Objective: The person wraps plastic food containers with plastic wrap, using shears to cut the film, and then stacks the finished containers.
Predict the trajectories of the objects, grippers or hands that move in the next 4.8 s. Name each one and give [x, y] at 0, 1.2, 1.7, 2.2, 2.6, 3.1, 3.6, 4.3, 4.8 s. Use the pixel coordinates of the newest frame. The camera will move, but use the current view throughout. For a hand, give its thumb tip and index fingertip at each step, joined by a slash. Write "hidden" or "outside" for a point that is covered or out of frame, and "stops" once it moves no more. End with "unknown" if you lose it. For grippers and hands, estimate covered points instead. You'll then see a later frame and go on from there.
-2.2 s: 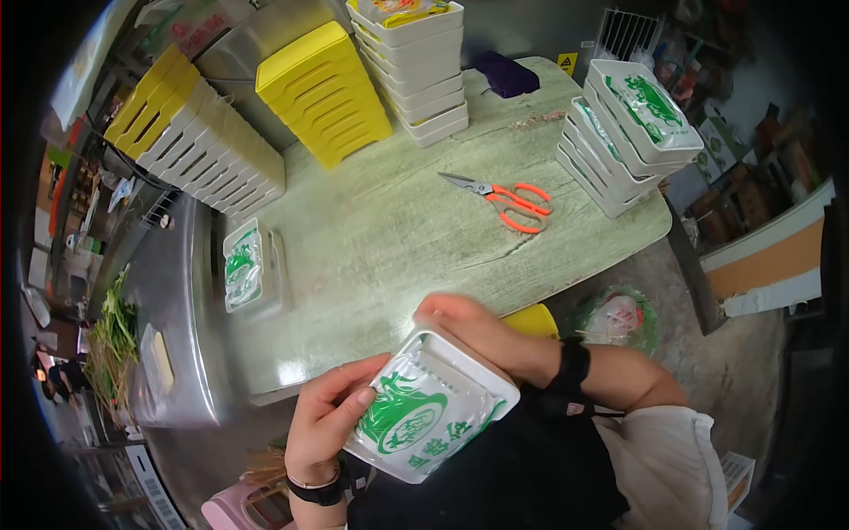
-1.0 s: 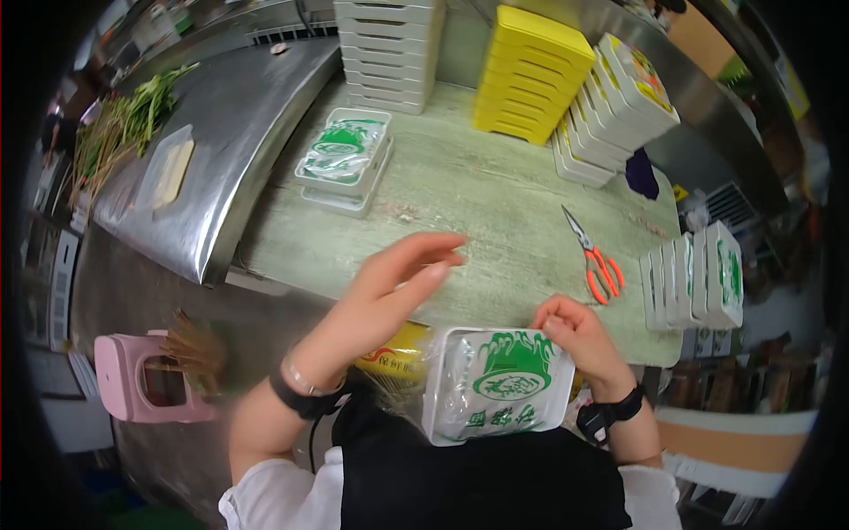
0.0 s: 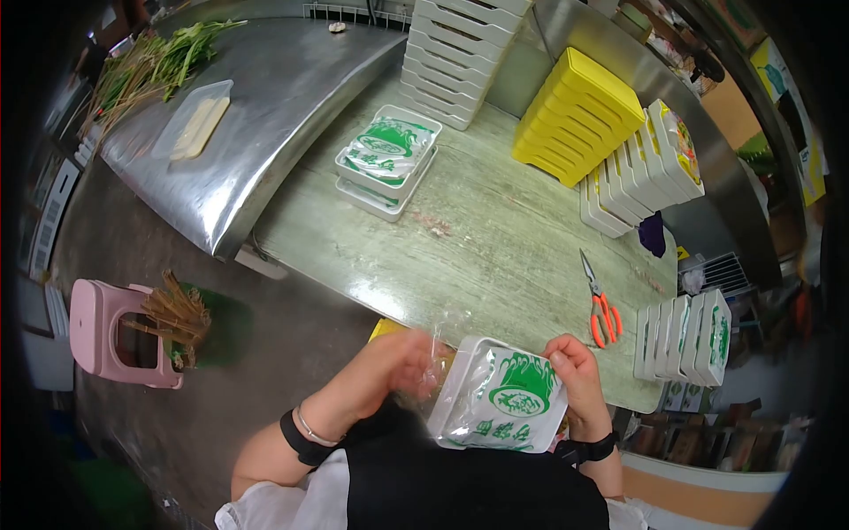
white food tray with green-printed packet: [501, 396] [491, 393] [483, 397] [482, 407] [490, 390] [493, 398] [508, 355] [555, 309] [563, 303]
orange-handled shears: [600, 299] [600, 299] [600, 299] [600, 299] [600, 299] [600, 299] [600, 299] [604, 424] [503, 398]
left hand: [428, 342]/[440, 355] [384, 320]/[398, 333] [435, 324]/[437, 338] [488, 366]/[484, 362] [444, 377]/[448, 321] [460, 361]/[462, 329] [469, 308]/[470, 300] [524, 244]/[540, 256] [518, 236]/[544, 250]
right hand: [551, 356]/[547, 355] [542, 356]/[541, 354] [540, 359]/[539, 358] [526, 356]/[522, 361] [540, 351]/[536, 354] [534, 355]/[531, 354] [613, 322]/[623, 310] [607, 448]/[624, 409] [516, 426]/[524, 385]

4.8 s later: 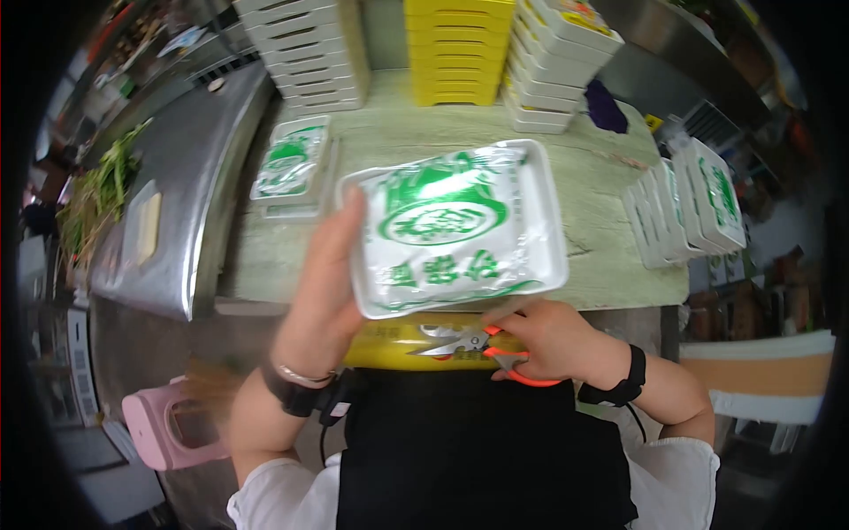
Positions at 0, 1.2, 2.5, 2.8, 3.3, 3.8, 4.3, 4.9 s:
white food tray with green-printed packet: [454, 228] [334, 240] [391, 301] [423, 318] [451, 312] [492, 245] [513, 263] [493, 385]
orange-handled shears: [486, 344] [459, 256] [463, 255] [445, 260] stops
left hand: [354, 188]/[409, 185] [262, 217]/[298, 190] [322, 278]/[330, 258] [357, 288]/[362, 267] [367, 265]/[387, 242] [385, 319]/[382, 300] [372, 319]/[379, 314] [423, 321]/[425, 321]
right hand: [501, 372]/[493, 326] [521, 240]/[514, 237] [496, 238]/[478, 204] [484, 200]/[438, 199] [456, 246]/[459, 259] [503, 188]/[496, 219] [514, 216]/[506, 238] [470, 314]/[470, 329]

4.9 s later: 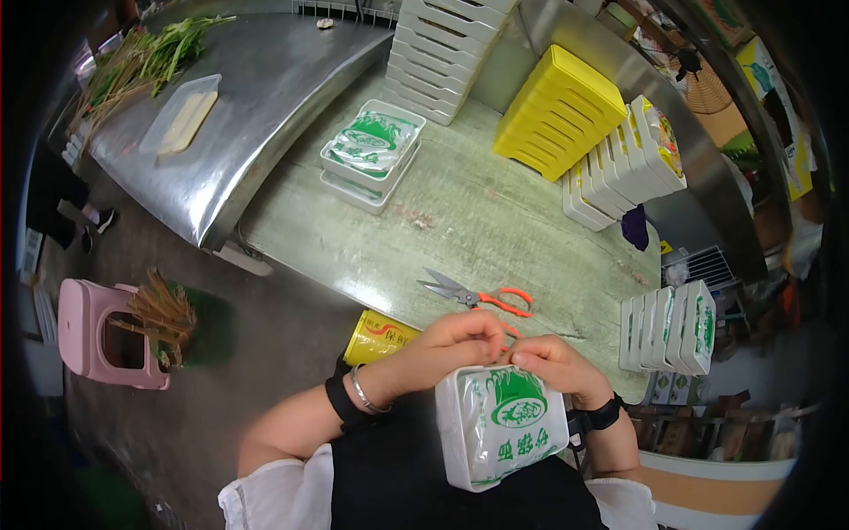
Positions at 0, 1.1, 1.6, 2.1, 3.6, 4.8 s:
white food tray with green-printed packet: [501, 424] [617, 356] [715, 325] stops
white food tray with green-printed packet: [374, 142] [374, 142] [374, 142] [374, 142] [374, 142] [481, 288]
yellow roll of plastic wrap: [387, 342] [387, 342] [387, 342] [387, 342] [395, 378] [427, 374]
left hand: [492, 355]/[494, 355] [480, 257]/[486, 250] [424, 260]/[428, 252] [369, 183]/[332, 138] [368, 329]/[361, 318] [441, 301]/[443, 263]
right hand: [514, 359]/[502, 371] [657, 340]/[645, 324] [731, 340]/[721, 343] [735, 380]/[743, 363] [531, 415]/[545, 398] [535, 417]/[539, 412]

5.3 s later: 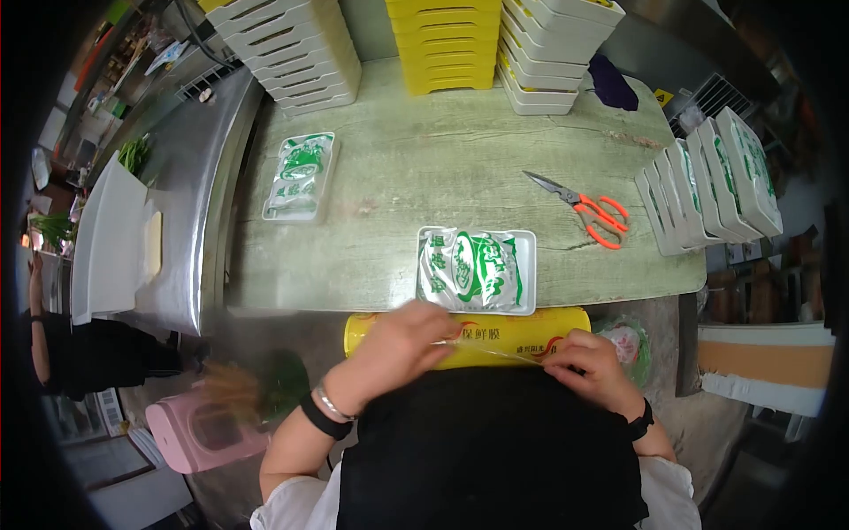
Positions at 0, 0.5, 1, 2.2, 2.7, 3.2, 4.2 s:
white food tray with green-printed packet: [476, 270] [476, 270] [476, 270] [476, 270] [485, 296] [480, 318] [455, 365]
yellow roll of plastic wrap: [467, 339] [463, 338] [466, 340] [578, 339] stops
left hand: [442, 343]/[451, 319] [430, 351]/[427, 341] [398, 370]/[391, 357] [411, 204]/[385, 210] [429, 220]/[429, 232] [422, 292]/[436, 293] [362, 340]/[394, 331]
right hand: [550, 373]/[550, 365] [556, 375]/[555, 366] [554, 365]/[555, 358] [573, 175]/[576, 173] [538, 210]/[536, 215] [546, 280]/[535, 284] [525, 289]/[535, 333]

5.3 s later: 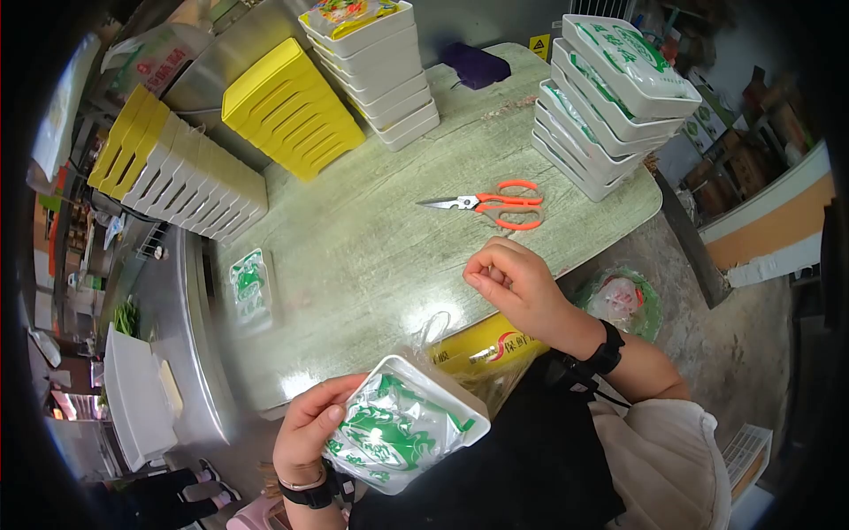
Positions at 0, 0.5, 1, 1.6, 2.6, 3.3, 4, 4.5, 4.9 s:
white food tray with green-printed packet: [402, 425] [404, 426] [403, 420] [406, 414] [420, 410] [420, 390] stops
left hand: [342, 411]/[359, 378] [343, 413]/[359, 381] [343, 410]/[357, 378] [344, 406]/[359, 375] [372, 379]/[388, 332] [324, 414]/[310, 411] [313, 410]/[330, 402] [288, 418]/[294, 419] [286, 409]/[294, 408]
right hand: [474, 283]/[476, 277] [455, 286]/[452, 279] [442, 347]/[447, 360] [424, 301]/[425, 308] [405, 323]/[412, 330] [391, 336]/[397, 335] stops

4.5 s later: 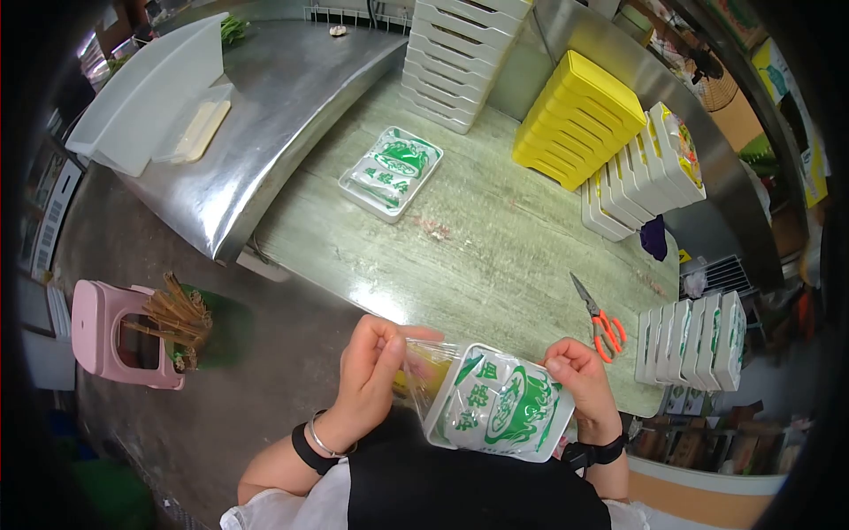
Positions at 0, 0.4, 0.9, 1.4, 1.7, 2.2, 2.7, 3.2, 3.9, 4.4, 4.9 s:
white food tray with green-printed packet: [500, 404] [501, 402] [498, 404] [486, 411] [486, 410] [509, 400] [494, 385] [553, 316] [562, 312] [576, 272] [483, 236]
orange-handled shears: [598, 318] [598, 318] [598, 318] [598, 318] [598, 318] [598, 318] [598, 318] [604, 342] [541, 416] [416, 364] [541, 322]
left hand: [402, 340]/[401, 344] [396, 325]/[404, 332] [405, 324]/[410, 332] [499, 377]/[496, 373] [469, 370]/[470, 359] [478, 374]/[480, 320] [448, 326]/[461, 335] [518, 248]/[527, 255] [529, 247]/[547, 256] [501, 192]/[540, 208] [417, 186]/[458, 185]
right hand: [547, 362]/[547, 361] [550, 363]/[550, 361] [548, 366]/[547, 363] [537, 373]/[537, 368] [534, 370]/[532, 366] [546, 364]/[545, 362] [595, 341]/[589, 334] [609, 366]/[612, 344] [545, 447]/[558, 409] [438, 383]/[437, 344] [564, 342]/[552, 331]

